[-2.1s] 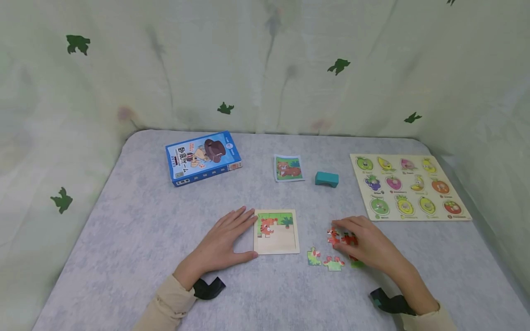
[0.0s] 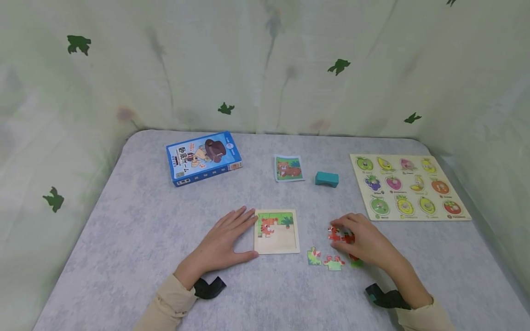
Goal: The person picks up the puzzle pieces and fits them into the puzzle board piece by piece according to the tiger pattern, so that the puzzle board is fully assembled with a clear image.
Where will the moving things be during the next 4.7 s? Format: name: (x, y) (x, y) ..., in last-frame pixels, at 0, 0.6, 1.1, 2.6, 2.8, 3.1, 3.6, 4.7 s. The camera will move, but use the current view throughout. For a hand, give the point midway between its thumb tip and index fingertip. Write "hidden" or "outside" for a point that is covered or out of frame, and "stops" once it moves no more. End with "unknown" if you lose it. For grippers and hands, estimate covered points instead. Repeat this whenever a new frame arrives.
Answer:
orange tiger cheek puzzle piece: (335, 234) (335, 234) (332, 231) (301, 224) (297, 224) (291, 225) (282, 228) (276, 230)
right hand: (324, 234) (324, 235) (321, 233) (291, 226) (287, 226) (282, 226) (273, 230) (265, 235)

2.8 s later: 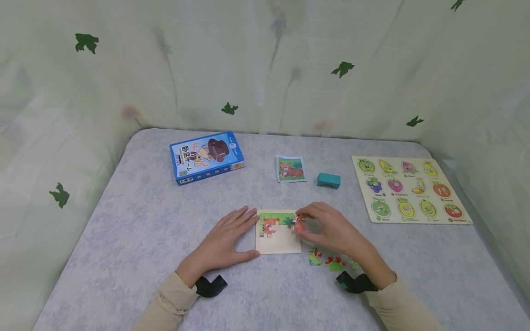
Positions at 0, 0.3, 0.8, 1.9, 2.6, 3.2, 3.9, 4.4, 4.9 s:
orange tiger cheek puzzle piece: (299, 224) (293, 225) (284, 228) (278, 230) stops
right hand: (289, 226) (284, 226) (275, 230) (267, 235) (267, 235) (268, 234) (285, 233) (300, 232) (313, 233)

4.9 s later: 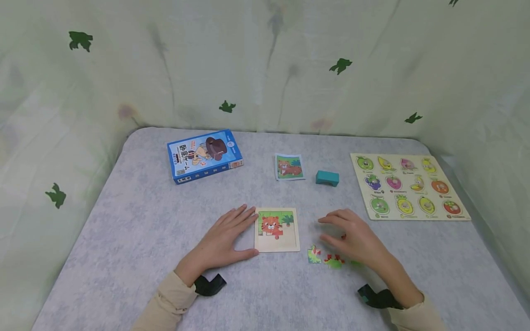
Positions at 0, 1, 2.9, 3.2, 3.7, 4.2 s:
orange tiger back puzzle piece: (350, 237) (350, 237) (347, 235) (342, 231) (332, 228) (323, 225)
right hand: (312, 231) (335, 234) (344, 238) (338, 234) (329, 230) (319, 228)

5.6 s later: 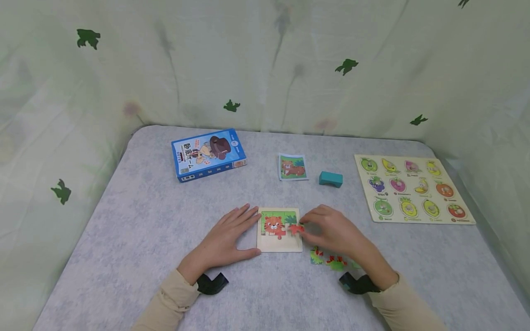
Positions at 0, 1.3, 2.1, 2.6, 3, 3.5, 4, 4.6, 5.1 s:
right hand: (292, 231) (285, 231) (285, 233) (286, 232) (290, 233) (299, 241) (306, 251) (308, 257) (309, 257)

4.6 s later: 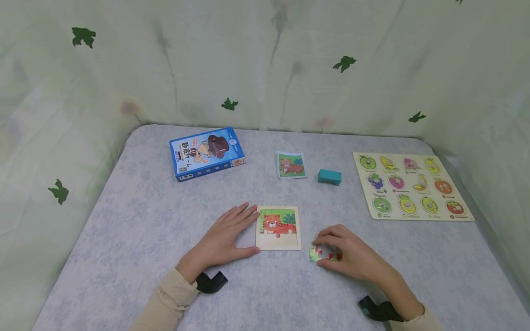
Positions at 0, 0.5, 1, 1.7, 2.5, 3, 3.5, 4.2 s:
green leafy corner puzzle piece: (316, 254) (315, 254) (315, 253) (307, 244) (290, 236) (279, 236) (270, 238) (266, 240)
right hand: (307, 255) (307, 255) (307, 253) (299, 245) (282, 237) (272, 236) (264, 240) (259, 244)

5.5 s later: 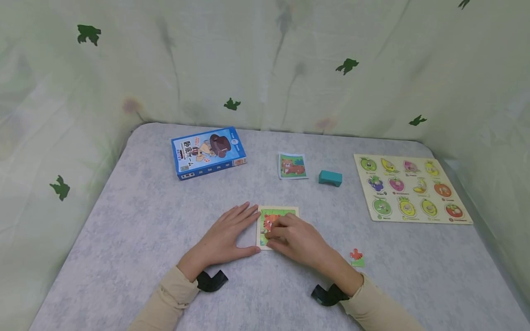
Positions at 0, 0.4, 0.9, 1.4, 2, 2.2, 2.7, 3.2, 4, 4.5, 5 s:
green puzzle piece with tiger paws: (334, 263) (334, 263) (334, 263) (334, 263) (334, 263) (334, 263) (335, 261) (335, 261) (327, 253) (317, 246) (309, 241)
right hand: (259, 242) (262, 242) (283, 242) (308, 240) (319, 248) (322, 252) (325, 261) (326, 262) (319, 255) (310, 249) (301, 243)

